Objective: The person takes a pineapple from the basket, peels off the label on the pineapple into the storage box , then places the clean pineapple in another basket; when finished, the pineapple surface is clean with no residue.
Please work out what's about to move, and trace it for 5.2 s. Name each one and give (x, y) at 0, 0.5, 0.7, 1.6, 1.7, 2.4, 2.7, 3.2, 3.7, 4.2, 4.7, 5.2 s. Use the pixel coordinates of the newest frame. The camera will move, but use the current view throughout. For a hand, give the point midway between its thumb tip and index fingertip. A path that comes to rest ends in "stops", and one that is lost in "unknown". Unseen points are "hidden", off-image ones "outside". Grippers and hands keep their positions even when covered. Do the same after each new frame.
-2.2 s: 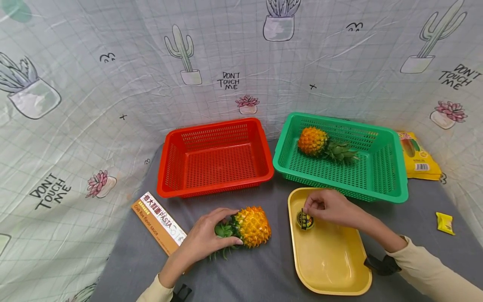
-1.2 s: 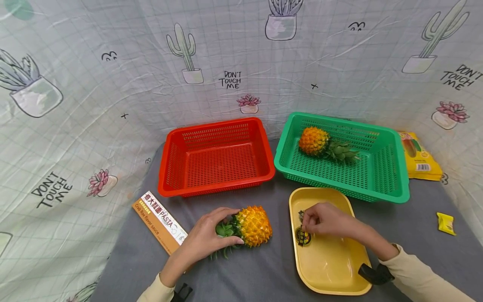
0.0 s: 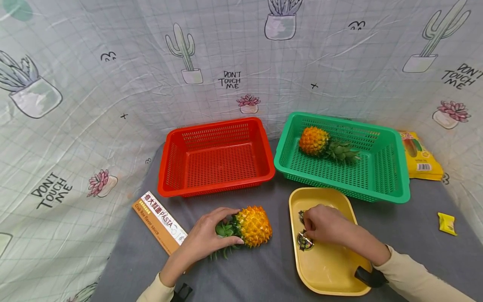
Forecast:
left hand: (241, 227) (241, 227) (241, 227) (241, 227) (241, 227) (240, 227) (240, 227) (240, 228) (240, 228) (238, 227) (213, 201) (174, 176)
right hand: (306, 235) (303, 222) (299, 218) (267, 205) (261, 204) (245, 219) (242, 225) (243, 231) stops

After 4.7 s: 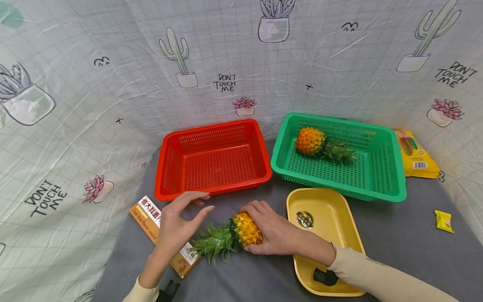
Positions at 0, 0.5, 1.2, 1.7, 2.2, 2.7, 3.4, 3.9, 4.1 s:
left hand: (209, 204) (170, 180) (155, 180) (158, 182) (162, 183) stops

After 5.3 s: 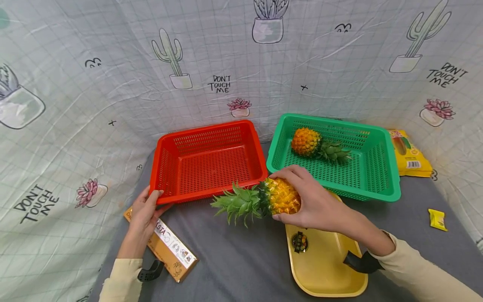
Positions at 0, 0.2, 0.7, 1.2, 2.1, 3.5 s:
yellow-orange pineapple with green leaves: (269, 198) (273, 190) (292, 163) (311, 150) (321, 154) (322, 166)
right hand: (270, 199) (276, 190) (296, 163) (314, 150) (325, 156) (325, 167)

